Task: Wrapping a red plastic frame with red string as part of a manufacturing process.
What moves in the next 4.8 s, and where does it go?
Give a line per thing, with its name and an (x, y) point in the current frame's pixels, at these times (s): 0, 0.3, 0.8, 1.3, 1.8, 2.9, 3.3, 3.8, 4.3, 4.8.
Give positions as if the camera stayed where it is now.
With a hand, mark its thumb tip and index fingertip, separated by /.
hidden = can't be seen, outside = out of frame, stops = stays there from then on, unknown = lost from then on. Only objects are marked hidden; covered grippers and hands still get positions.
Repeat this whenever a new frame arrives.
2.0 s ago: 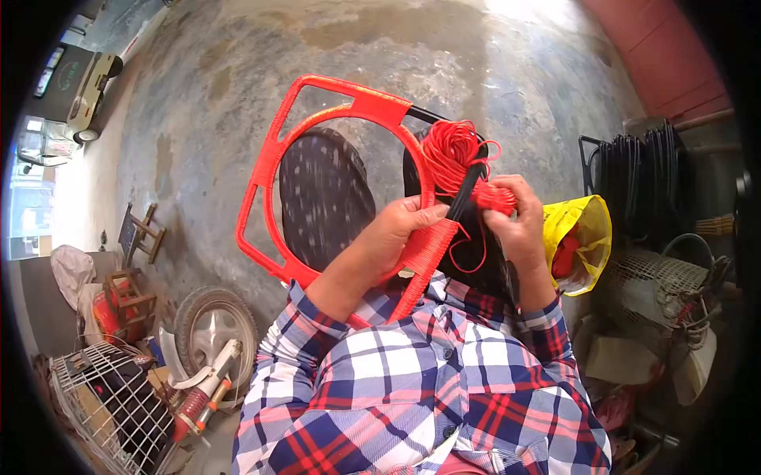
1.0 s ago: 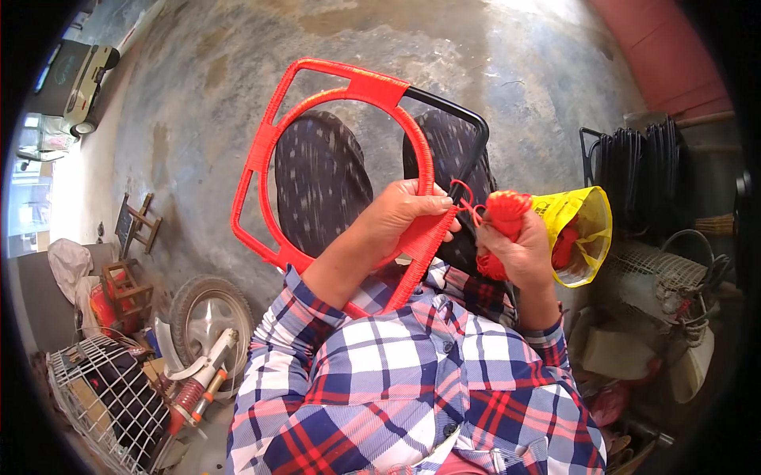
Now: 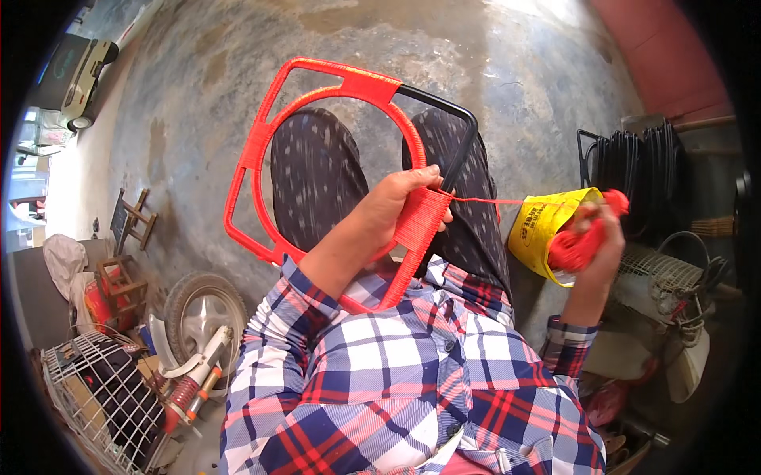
bundle of red string: (587, 232) (541, 260) (470, 175) (476, 154) (492, 135) (507, 218) (554, 218) (498, 240) (520, 238) (520, 229)
left hand: (435, 170)/(440, 183) (444, 182)/(443, 190) (453, 196)/(451, 204) (460, 202)/(467, 201) (466, 196)/(463, 202) (458, 185)/(454, 190) (439, 179)/(439, 185) (434, 175)/(436, 185) (430, 179)/(432, 174) (429, 184)/(439, 183)
right hand: (603, 213)/(598, 203) (550, 269)/(533, 231) (469, 179)/(506, 112) (464, 156)/(466, 123) (498, 146)/(508, 122) (504, 215)/(503, 201) (565, 203)/(567, 191) (475, 247)/(485, 241) (506, 224)/(509, 232) (509, 212)/(510, 212)

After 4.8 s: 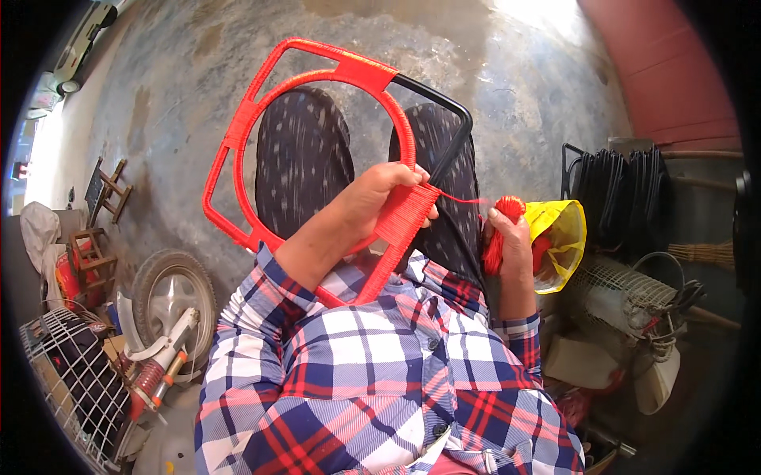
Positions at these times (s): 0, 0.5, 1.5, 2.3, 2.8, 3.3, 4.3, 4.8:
bundle of red string: (502, 232) (506, 148) (442, 128) (575, 246) (481, 244) (487, 245) (601, 266) (460, 237)
left hand: (418, 177)/(427, 178) (399, 164)/(406, 140) (409, 151)/(437, 160) (431, 185)/(432, 192) (431, 183)/(434, 190) (429, 174)/(430, 182) stops
right hand: (492, 213)/(493, 213) (492, 153)/(492, 127) (445, 188)/(465, 155) (609, 221)/(585, 205) (468, 224)/(486, 207) (480, 231)/(495, 206) (632, 265)/(626, 266) (458, 223)/(462, 167)

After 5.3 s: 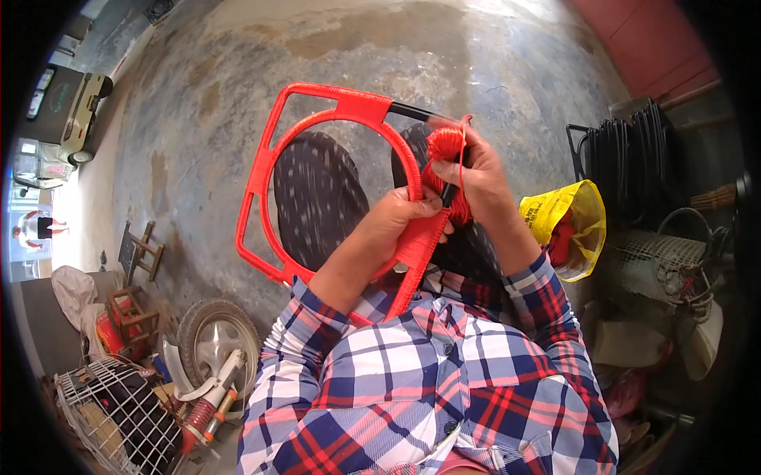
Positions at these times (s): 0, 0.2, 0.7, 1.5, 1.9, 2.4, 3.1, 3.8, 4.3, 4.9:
red string-wrapped frame with inner ring: (347, 199) (347, 200) (339, 204) (343, 204) (345, 206) (338, 196) (336, 201) (334, 195) (330, 195) (325, 190)
bundle of red string: (447, 170) (458, 150) (566, 258) (494, 237) (495, 245) (505, 241) (510, 231) (467, 153) (408, 164) (412, 156)
left hand: (436, 204)/(436, 204) (439, 205)/(440, 207) (424, 192)/(425, 194) (423, 185)/(432, 192) (423, 179)/(438, 197) (433, 186)/(441, 199) (441, 188)/(442, 190) (404, 187)/(407, 180) (408, 184)/(416, 160) (407, 183)/(432, 178)
right hand: (435, 169)/(439, 123) (460, 145)/(471, 126) (583, 232)/(572, 222) (475, 237)/(481, 234) (479, 246)/(486, 246) (488, 232)/(492, 231) (500, 217)/(503, 215) (467, 160)/(461, 137) (391, 169)/(378, 131) unknown

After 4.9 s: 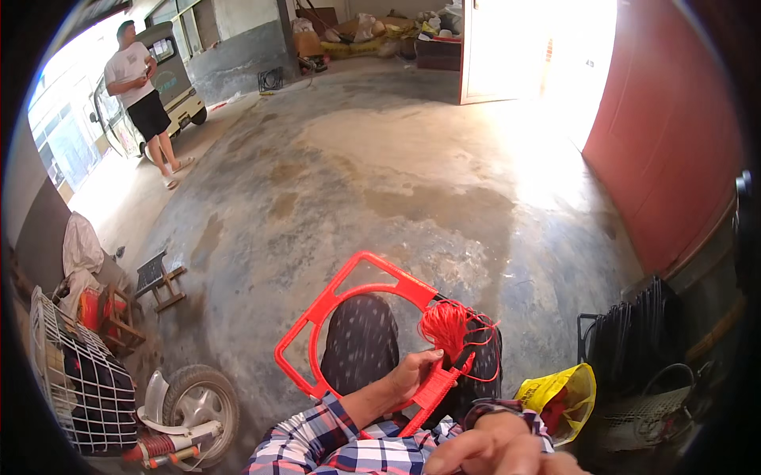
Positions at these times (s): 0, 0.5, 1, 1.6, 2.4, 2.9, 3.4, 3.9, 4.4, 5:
right hand: outside outside (602, 461)/(444, 466) (554, 439)/(485, 386) (401, 399)/(400, 389) (404, 398)/(404, 388) (403, 394)/(402, 386) stops

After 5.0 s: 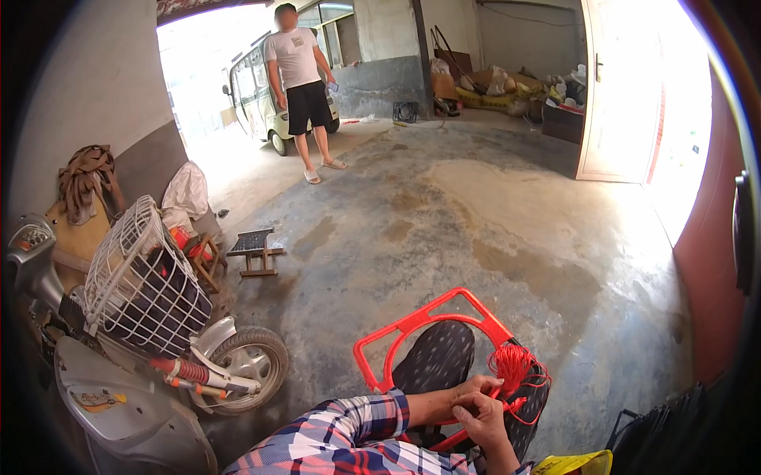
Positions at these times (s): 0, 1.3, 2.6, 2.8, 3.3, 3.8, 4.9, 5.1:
right hand: (456, 411)/(458, 404) (476, 419)/(483, 422) (542, 435)/(534, 428) (610, 467)/(607, 460) (603, 432)/(605, 422) (529, 412)/(523, 413) (532, 414)/(529, 419) (532, 413)/(529, 418)

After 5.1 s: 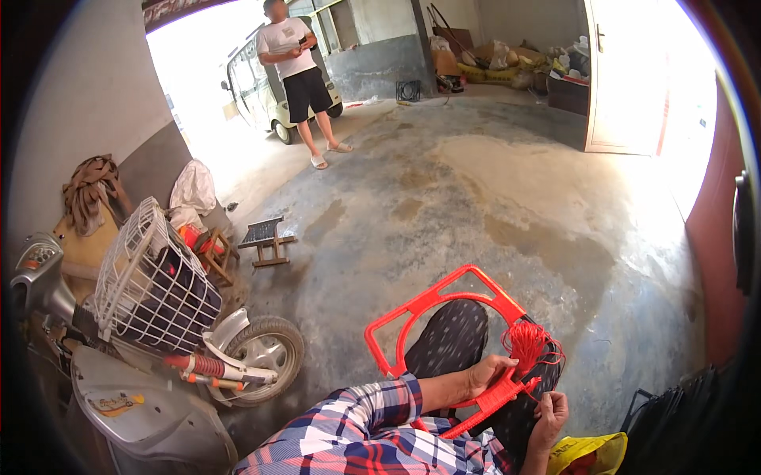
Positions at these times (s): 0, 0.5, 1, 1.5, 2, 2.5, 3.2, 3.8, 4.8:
bundle of red string: (527, 349) (526, 348) (526, 349) (525, 349) (526, 350) (526, 350) (523, 350) (528, 353) (528, 365)
left hand: (517, 359)/(529, 369) (517, 359)/(527, 368) (515, 359)/(526, 368) (516, 358)/(527, 367) (517, 361)/(528, 370) (517, 360)/(529, 368) (515, 362)/(527, 370) (514, 357)/(524, 370) (520, 377)/(524, 387)
right hand: (548, 394)/(544, 399) (547, 393)/(544, 399) (546, 394)/(544, 397) (545, 394)/(544, 397) (545, 393)/(542, 397) (545, 393)/(542, 397) (543, 394)/(541, 397) (538, 393)/(539, 387) (538, 389)/(538, 384)

